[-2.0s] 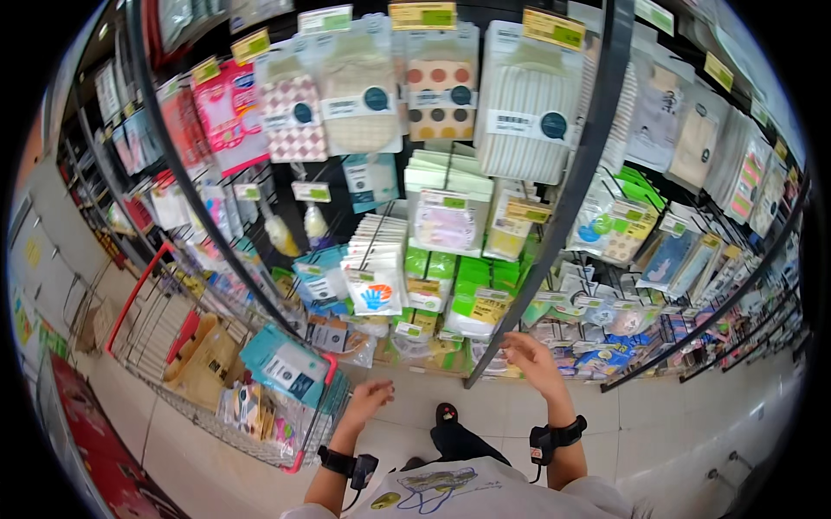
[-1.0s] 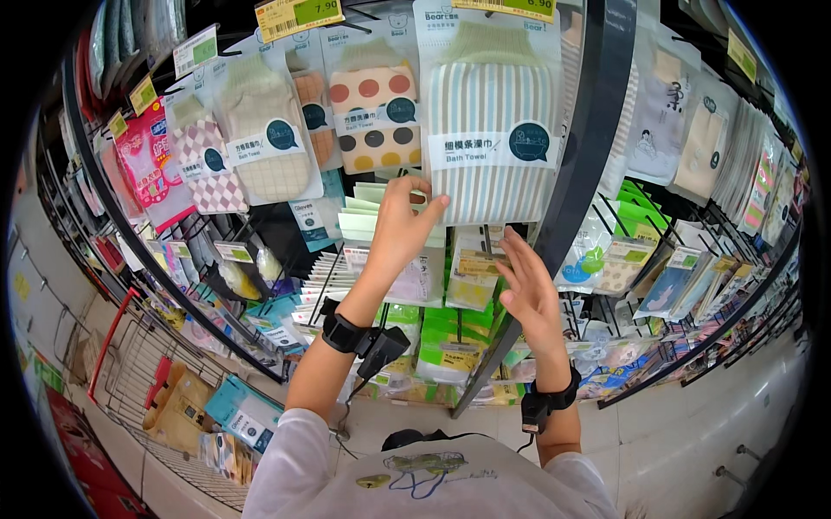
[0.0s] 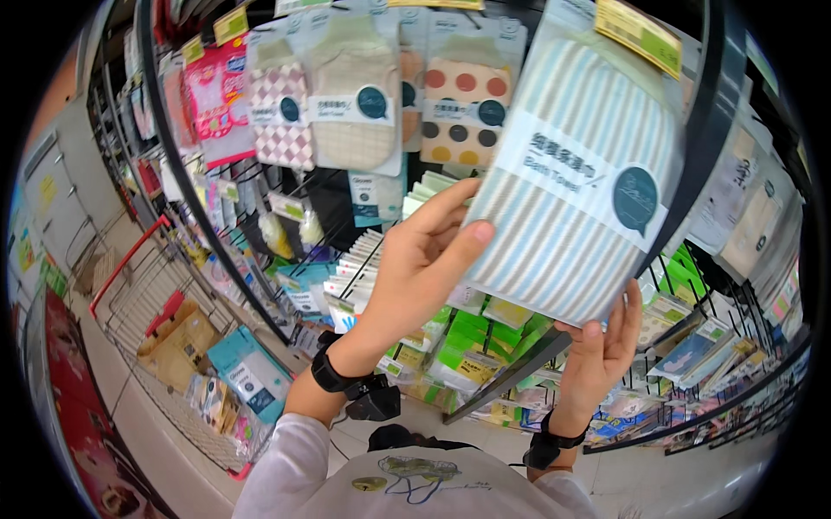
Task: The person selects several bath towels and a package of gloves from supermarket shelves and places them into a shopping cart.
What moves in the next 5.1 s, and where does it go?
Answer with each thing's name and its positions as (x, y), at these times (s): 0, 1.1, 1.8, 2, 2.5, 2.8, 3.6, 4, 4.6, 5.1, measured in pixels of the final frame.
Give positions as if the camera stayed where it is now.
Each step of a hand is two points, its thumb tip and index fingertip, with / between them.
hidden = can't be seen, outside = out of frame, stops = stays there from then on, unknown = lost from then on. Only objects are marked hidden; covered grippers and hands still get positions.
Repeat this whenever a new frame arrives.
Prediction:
blue striped bath towel pack: (580, 175) (329, 371) (247, 440) (241, 438) (240, 429) stops
left hand: (487, 228)/(483, 182) (332, 430)/(331, 419) (229, 465)/(242, 475) (231, 468)/(243, 473) (242, 456)/(250, 456) (262, 431)/(270, 431) (463, 247)/(468, 222) (508, 202)/(501, 165) (501, 214)/(484, 165) (491, 240)/(475, 177)
right hand: (594, 322)/(627, 283) (389, 391)/(379, 365) (253, 428)/(253, 428) (254, 425)/(257, 421) (288, 425)/(290, 422) (328, 405)/(329, 398) (552, 285)/(576, 244) (553, 231)/(604, 202) (544, 271)/(581, 221) (536, 294)/(573, 243)

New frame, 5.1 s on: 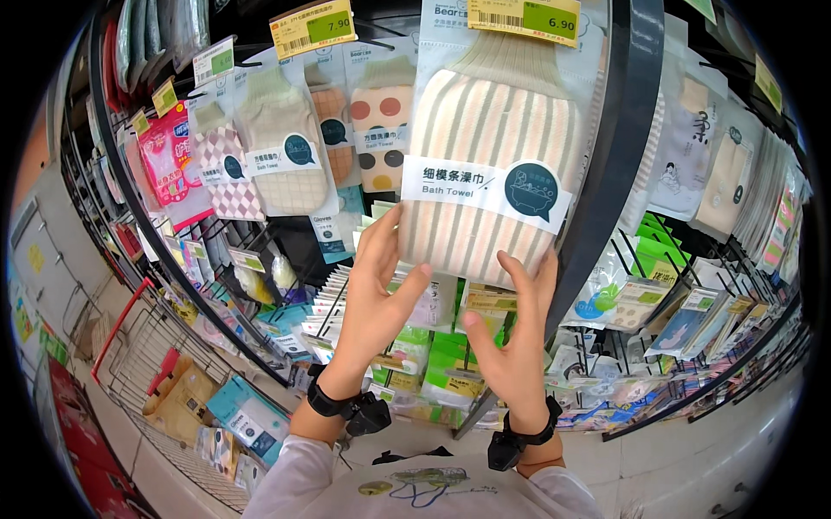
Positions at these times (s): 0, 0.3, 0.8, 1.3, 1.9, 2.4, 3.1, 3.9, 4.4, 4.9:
peach striped bath towel pack: (491, 162) (490, 169) (485, 178) (398, 223) (239, 423) (257, 483) (247, 475) stops
peach striped bath towel pack: hidden hidden hidden (585, 137) (585, 137) (585, 137) (585, 137) (585, 137) (487, 144) (468, 148)
left hand: (423, 269)/(398, 209) (427, 289)/(406, 225) (428, 319)/(412, 244) (343, 357)/(338, 309) (236, 467)/(236, 457) (249, 511)/(253, 507) (260, 483)/(268, 480) (389, 325)/(399, 311) (447, 239)/(442, 203) (410, 257)/(406, 230)
right hand: (477, 315)/(504, 257) (487, 319)/(514, 267) (504, 324)/(537, 273) (436, 360)/(442, 329) (259, 428)/(258, 422) (263, 477)/(263, 472) (297, 443)/(297, 437) (482, 332)/(490, 294) (494, 236)/(535, 198) (497, 269)/(509, 237)

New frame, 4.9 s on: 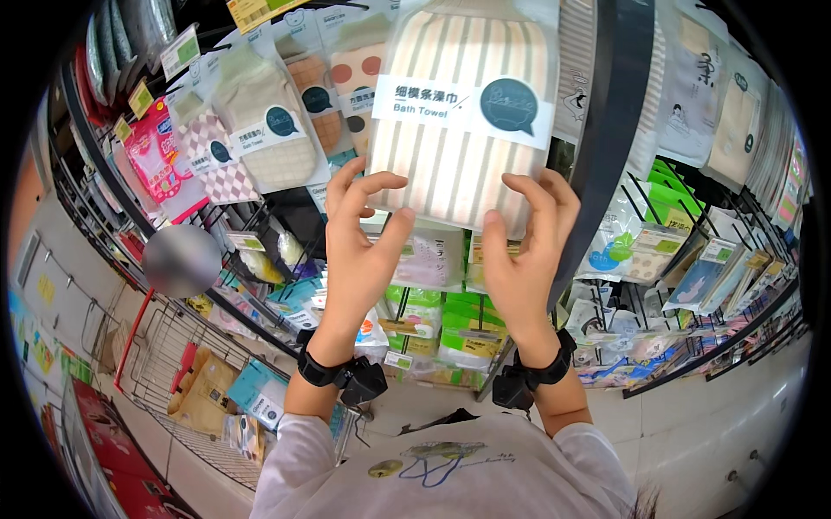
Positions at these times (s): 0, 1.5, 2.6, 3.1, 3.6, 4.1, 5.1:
peach striped bath towel pack: (464, 101) (538, 105) (317, 252) (251, 426) (281, 467) (274, 459) (274, 459)
left hand: (404, 215)/(398, 186) (381, 338)/(371, 324) (235, 417)/(232, 409) (236, 471)/(239, 468) (278, 495)/(283, 493) (271, 493)/(274, 489) (330, 394)/(338, 390)
right hand: (500, 219)/(510, 183) (537, 266)/(565, 239) (329, 377)/(326, 367) (252, 430)/(250, 423) (283, 467)/(283, 461) (277, 466)/(276, 461) (403, 372)/(404, 354)

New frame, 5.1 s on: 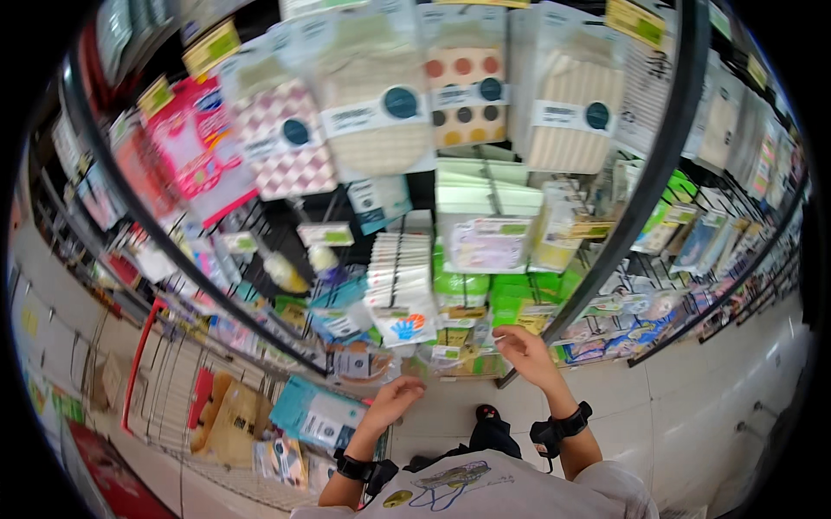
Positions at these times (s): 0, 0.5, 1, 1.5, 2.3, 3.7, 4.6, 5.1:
peach striped bath towel pack: (575, 101) (575, 101) (560, 100) (562, 108) (585, 124) (374, 378) (342, 482) (331, 478)
left hand: (419, 390)/(422, 385) (511, 297)/(510, 283) (554, 180)/(539, 153) (541, 174)/(533, 156) (556, 223)/(561, 207) (368, 445)/(362, 431) outside/(343, 514) (351, 518)/(350, 511)
right hand: (501, 347)/(497, 332) (585, 209)/(595, 180) (582, 158)/(598, 140) (590, 177)/(597, 154) (612, 211)/(616, 190) (426, 391)/(419, 355) (347, 470)/(343, 465) (359, 472)/(353, 467)

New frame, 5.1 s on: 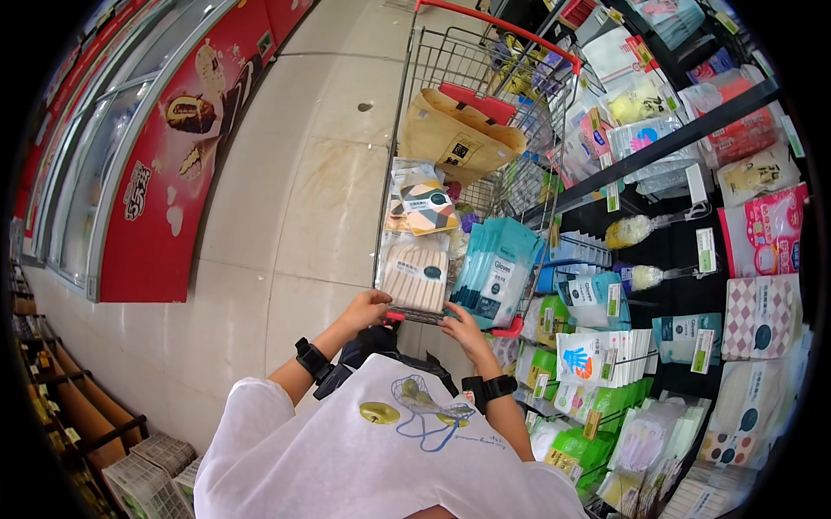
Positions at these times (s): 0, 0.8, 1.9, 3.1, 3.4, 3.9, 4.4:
peach striped bath towel pack: (704, 501) (704, 501) outside outside hidden (695, 484) (612, 334)
left hand: (386, 307)/(390, 301) (460, 343)/(461, 341) (680, 498)/(697, 484) (686, 516)/(707, 504) (684, 517)/(704, 504) (630, 470)/(641, 466) (529, 361)/(531, 356)
right hand: (446, 317)/(445, 304) (520, 380)/(522, 369) (665, 516)/outside outside outside (618, 493)/(628, 493) (568, 396)/(570, 388)

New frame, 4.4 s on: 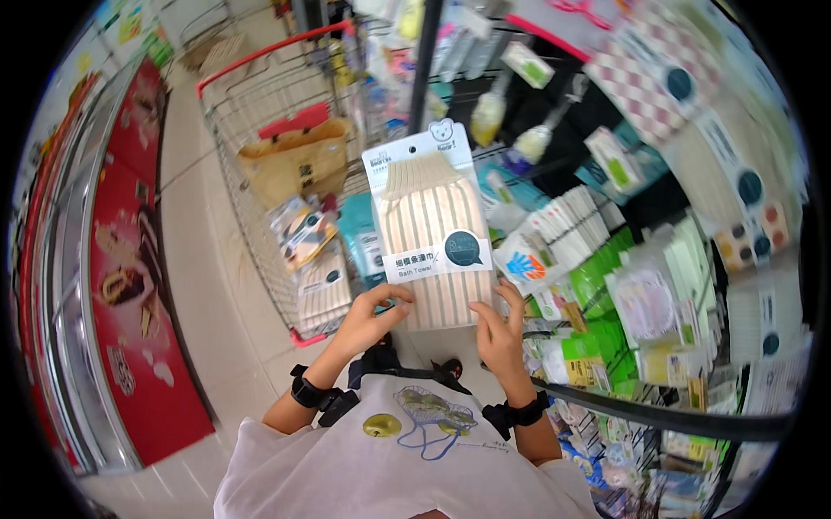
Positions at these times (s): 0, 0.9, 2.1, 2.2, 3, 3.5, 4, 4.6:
peach striped bath towel pack: (430, 234) (300, 294) (339, 290) (339, 290) hidden hidden hidden hidden
green striped bath towel pack: (760, 318) (760, 318) (760, 318) (760, 318) (760, 318) (774, 313) (764, 285) (771, 324)
left hand: (404, 311)/(409, 304) (310, 332)/(308, 325) (449, 311)/(455, 309) (467, 322)/(472, 320) (693, 329)/(699, 323) (733, 312)/(748, 276) (734, 283)/(739, 237) (750, 282)/(743, 252)
right hand: (488, 316)/(476, 308) (350, 311)/(348, 305) (549, 365)/(553, 354) (574, 374)/(580, 363) (740, 354)/(760, 365) (751, 349)/(765, 362) (749, 331)/(757, 335) (759, 382)/(766, 369)

